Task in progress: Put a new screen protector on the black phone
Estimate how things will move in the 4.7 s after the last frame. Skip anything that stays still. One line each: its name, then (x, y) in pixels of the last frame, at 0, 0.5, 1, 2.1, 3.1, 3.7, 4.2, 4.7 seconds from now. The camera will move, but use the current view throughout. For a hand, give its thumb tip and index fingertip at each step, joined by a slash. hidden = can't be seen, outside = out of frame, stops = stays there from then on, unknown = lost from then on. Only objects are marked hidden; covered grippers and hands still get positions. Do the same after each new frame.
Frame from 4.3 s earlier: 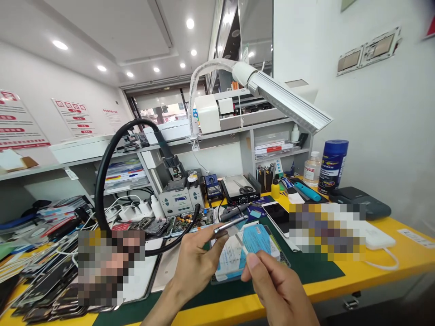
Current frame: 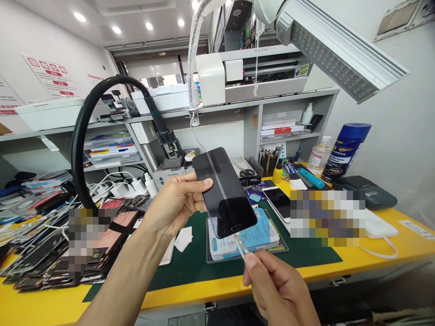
black phone with blue back: (224, 192) (228, 196) (230, 205) (240, 215) (240, 228) (234, 206) (231, 199) (230, 202)
thin white tape roll: (242, 249) (242, 253) (245, 254) (248, 256) hidden (251, 222) (242, 216) (243, 213)
left hand: (218, 183)/(214, 176) (214, 186)/(216, 178) (217, 194)/(221, 187) (225, 206)/(228, 204) (230, 216)/(234, 220) (228, 224)/(227, 223) (226, 203)/(222, 217) (225, 196)/(219, 212)
right hand: (247, 247)/(252, 289) (247, 247)/(249, 285) (246, 244)/(246, 277) (249, 241)/(239, 261) (249, 246)/(242, 231) (238, 209)/(235, 207) (236, 194)/(240, 185) (244, 199)/(242, 204)

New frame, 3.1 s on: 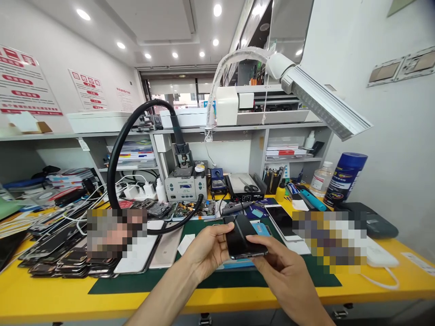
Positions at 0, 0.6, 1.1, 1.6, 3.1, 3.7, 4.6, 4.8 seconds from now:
black phone with blue back: (243, 236) (239, 214) (236, 208) (235, 211) (231, 196) (230, 197) (239, 227) (241, 230)
thin white tape roll: hidden (254, 230) (245, 225) (247, 222) (249, 245) (248, 244) (254, 275) (257, 271)
left hand: (234, 225)/(237, 229) (232, 230)/(231, 230) (231, 212)/(227, 224) (231, 205)/(225, 219) (218, 181)/(216, 194) (218, 181)/(212, 196) (224, 212)/(226, 222) (225, 221)/(226, 234)
right hand: (251, 251)/(244, 239) (243, 217)/(240, 216) (242, 204)/(245, 198) (248, 209)/(246, 214) (253, 245)/(250, 250) (250, 244)/(247, 251) (254, 248)/(256, 273) (256, 242)/(249, 246)

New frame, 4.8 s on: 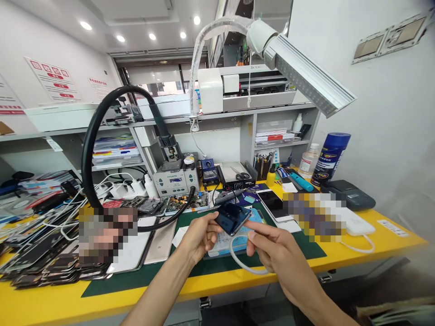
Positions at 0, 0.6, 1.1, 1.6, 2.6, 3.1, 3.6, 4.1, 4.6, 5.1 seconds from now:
black phone with blue back: (232, 217) (223, 207) (220, 208) (218, 191) (204, 177) (206, 179) (210, 182) (209, 182) (210, 183) (217, 192)
thin white tape roll: (249, 254) (233, 227) (232, 222) (224, 203) (221, 219) (222, 222) (222, 223) (220, 223) (222, 227) hidden
left hand: (217, 210)/(219, 222) (218, 216)/(216, 226) (210, 203)/(210, 211) (213, 185)/(216, 195) (194, 156)/(198, 162) (195, 156)/(199, 159) (194, 159)/(199, 159) (193, 159)/(197, 160) (193, 161)/(197, 160) (201, 170)/(207, 167)
right hand: (247, 227)/(240, 232) (230, 205)/(232, 194) (226, 204)/(222, 201) (226, 185)/(223, 182) (230, 215)/(232, 240) (229, 218)/(226, 241) (228, 222)/(225, 244) (227, 223)/(223, 245) (226, 224)/(224, 245) (226, 221)/(222, 239)

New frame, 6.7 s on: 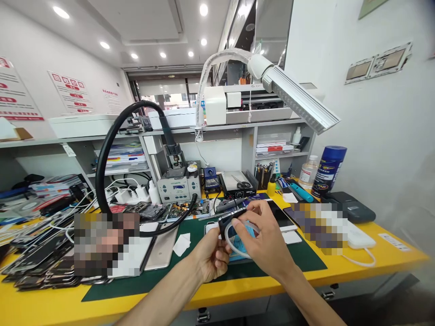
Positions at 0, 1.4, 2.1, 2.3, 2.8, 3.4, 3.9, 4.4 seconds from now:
black phone with blue back: (231, 222) (229, 217) (231, 221) (236, 224) (241, 227) (243, 227) (217, 225) (224, 227)
thin white tape roll: (241, 239) (219, 225) (236, 207) (242, 214) (243, 218) (244, 216) (249, 218) (257, 227)
thin metal hand tool: hidden hidden hidden hidden hidden (263, 154) (259, 167) (286, 185)
left hand: (226, 228)/(229, 244) (224, 225)/(227, 229) (247, 192)/(242, 200) (250, 199)/(246, 207) (249, 202)/(245, 211) (249, 206)/(249, 216) (255, 214)/(259, 219) (259, 225)/(264, 226)
right hand: (235, 218)/(240, 231) (237, 212)/(232, 225) (245, 218)/(244, 212) (251, 226)/(249, 223) (273, 175)/(275, 173) (261, 158)/(263, 155) (257, 161)/(256, 161) (284, 177)/(304, 191)

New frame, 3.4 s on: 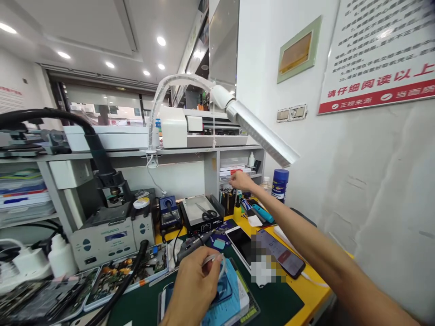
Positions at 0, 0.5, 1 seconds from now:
black phone with blue back: (217, 288) (181, 297) (190, 293)
thin white tape roll: (217, 269) (224, 268) (233, 279)
thin metal hand tool: (228, 178) (226, 194) (255, 213)
left hand: (222, 253)/(223, 265) (231, 263)/(235, 265) (236, 277)/(241, 275)
right hand: (226, 182)/(227, 179) (223, 188)/(223, 187) (253, 205)/(272, 218)

